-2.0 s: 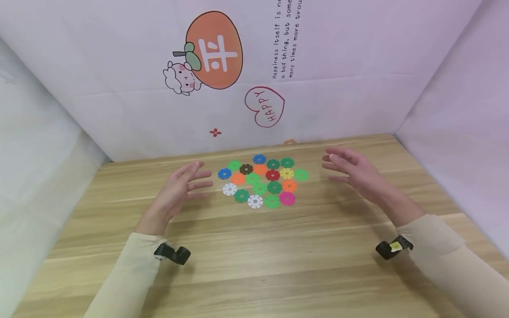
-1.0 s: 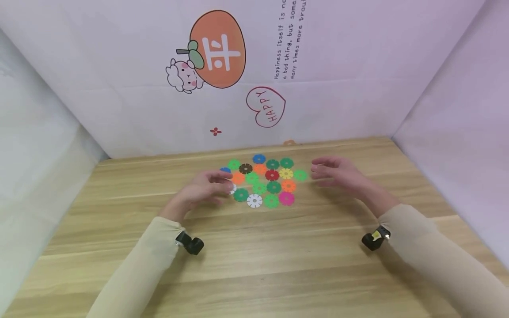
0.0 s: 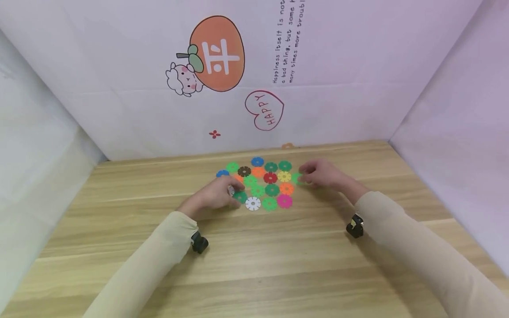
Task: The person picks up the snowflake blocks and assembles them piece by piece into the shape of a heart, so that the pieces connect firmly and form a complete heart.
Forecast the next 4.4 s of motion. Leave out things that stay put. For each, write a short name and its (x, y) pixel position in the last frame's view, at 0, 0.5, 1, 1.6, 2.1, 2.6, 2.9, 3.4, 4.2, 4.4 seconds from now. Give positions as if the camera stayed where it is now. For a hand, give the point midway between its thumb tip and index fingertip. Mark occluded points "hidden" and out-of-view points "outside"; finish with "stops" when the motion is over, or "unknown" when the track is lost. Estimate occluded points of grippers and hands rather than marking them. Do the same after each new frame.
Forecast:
dark green snowflake block: (240, 197) (239, 197) (240, 197) (240, 197) (242, 182) (240, 171) (245, 170) (253, 170) (259, 172) (259, 174)
light green snowflake block: (297, 178) (297, 178) (297, 179) (297, 179) (297, 181) (289, 174) (283, 173) (273, 174) (270, 175) (270, 178)
left hand: (247, 196) (246, 197) (247, 198) (246, 197) (244, 184) (243, 171) (248, 168) (257, 170) (262, 172) (263, 173)
right hand: (305, 174) (302, 177) (303, 178) (303, 178) (305, 180) (299, 173) (292, 174) (281, 176) (279, 178) (278, 179)

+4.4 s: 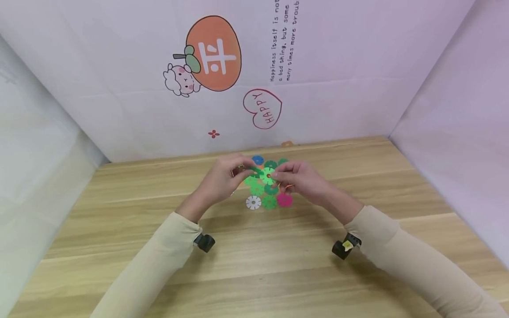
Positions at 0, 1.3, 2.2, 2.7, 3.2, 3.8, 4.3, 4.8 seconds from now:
dark green snowflake block: (257, 172) (258, 175) (256, 178) (258, 166) (252, 167) (251, 165) (242, 161) (241, 159)
light green snowflake block: (268, 176) (265, 180) (263, 184) (266, 174) (261, 175) (258, 175) (249, 171) (248, 168)
left hand: (261, 171) (261, 175) (261, 177) (255, 171) (261, 176) (260, 176) (251, 173) (250, 171)
right hand: (277, 177) (273, 179) (273, 188) (277, 179) (273, 179) (273, 184) (285, 193) (290, 194)

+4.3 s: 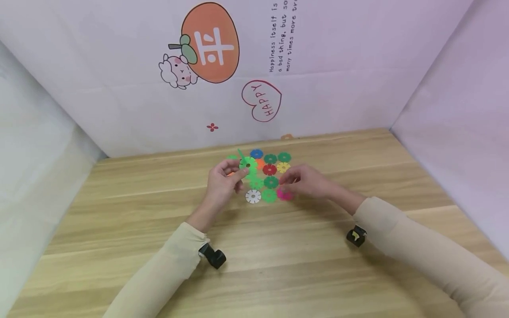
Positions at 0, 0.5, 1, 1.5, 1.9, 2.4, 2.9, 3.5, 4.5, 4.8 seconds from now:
pink snowflake block: (285, 193) (285, 193) (284, 194) (286, 198) (288, 198) (289, 200) (290, 198) (275, 162) (270, 164) (268, 162)
right hand: (286, 188) (291, 189) (290, 193) (293, 198) (296, 197) (298, 198) (296, 191) (283, 157) (276, 157) (273, 159)

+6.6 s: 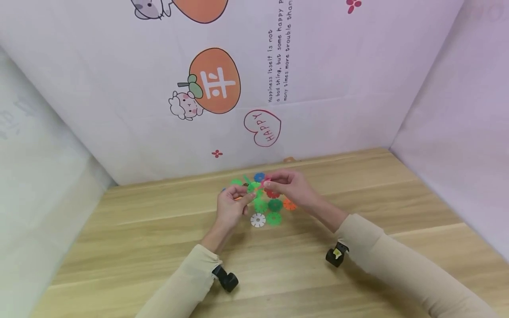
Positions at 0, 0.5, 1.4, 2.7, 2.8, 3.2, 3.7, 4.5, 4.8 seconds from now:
pink snowflake block: (265, 183) (262, 181) (260, 175) (263, 175) stops
orange snowflake block: (290, 204) (290, 204) (292, 207) (292, 196) (292, 193) (287, 183) (279, 167) (274, 162) (272, 164)
right hand: (270, 182) (278, 185) (297, 208) (298, 196) (299, 194) (296, 186) (289, 170) (283, 163) (281, 165)

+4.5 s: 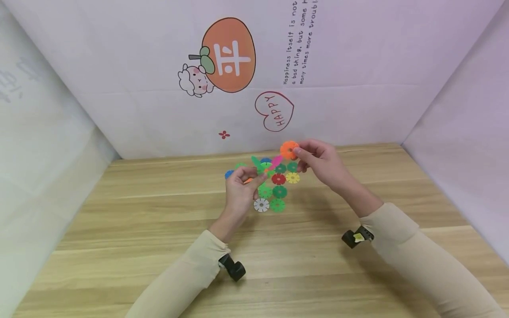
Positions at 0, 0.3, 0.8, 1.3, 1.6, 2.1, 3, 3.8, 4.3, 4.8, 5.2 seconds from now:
dark green snowflake block: (256, 162) (258, 162) (256, 163) (254, 164) (254, 165) (254, 166) (256, 170) (263, 203) (262, 201) (252, 195) (251, 195)
light green snowflake block: (265, 169) (266, 169) (265, 171) (263, 173) (262, 174) (263, 174) (266, 176) (277, 201) (274, 199) (265, 191) (263, 192)
pink snowflake block: (277, 162) (277, 163) (274, 165) (274, 167) (273, 167) (273, 169) (274, 167) (275, 190) (271, 188) (259, 180) (259, 182)
orange snowflake block: (289, 150) (287, 152) (285, 155) (284, 157) (282, 158) (282, 159) (282, 157) (274, 177) (269, 176) (257, 169) (256, 171)
left hand: (268, 174) (269, 174) (268, 176) (265, 178) (265, 179) (265, 179) (261, 186) (273, 177) (269, 177) (258, 171) (257, 172)
right hand: (297, 152) (294, 153) (292, 160) (290, 163) (289, 165) (288, 167) (290, 164) (282, 177) (284, 180) (294, 189) (291, 188)

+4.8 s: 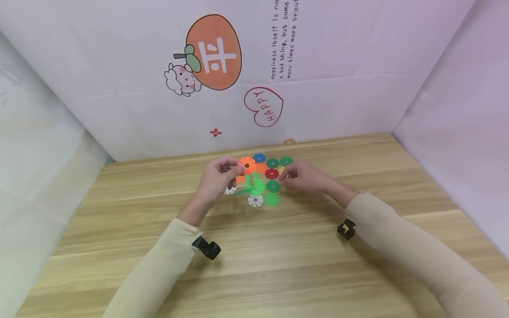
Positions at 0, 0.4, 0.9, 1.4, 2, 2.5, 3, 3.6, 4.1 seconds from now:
dark green snowflake block: (243, 192) (243, 192) (244, 193) (245, 196) (247, 196) (247, 197) (248, 198) (250, 200) (246, 199)
light green snowflake block: (256, 187) (255, 188) (255, 189) (258, 191) (259, 192) (259, 193) stops
pink snowflake block: (251, 177) (250, 178) (252, 179) (253, 182) (256, 182) stops
orange snowflake block: (247, 165) (246, 167) (248, 168) (249, 170) (253, 170) stops
dark green snowflake block: (273, 186) (273, 186) (271, 186) (278, 186) (271, 169) stops
right hand: (286, 183) (284, 183) (278, 184) (285, 188) (279, 177) (278, 176) stops

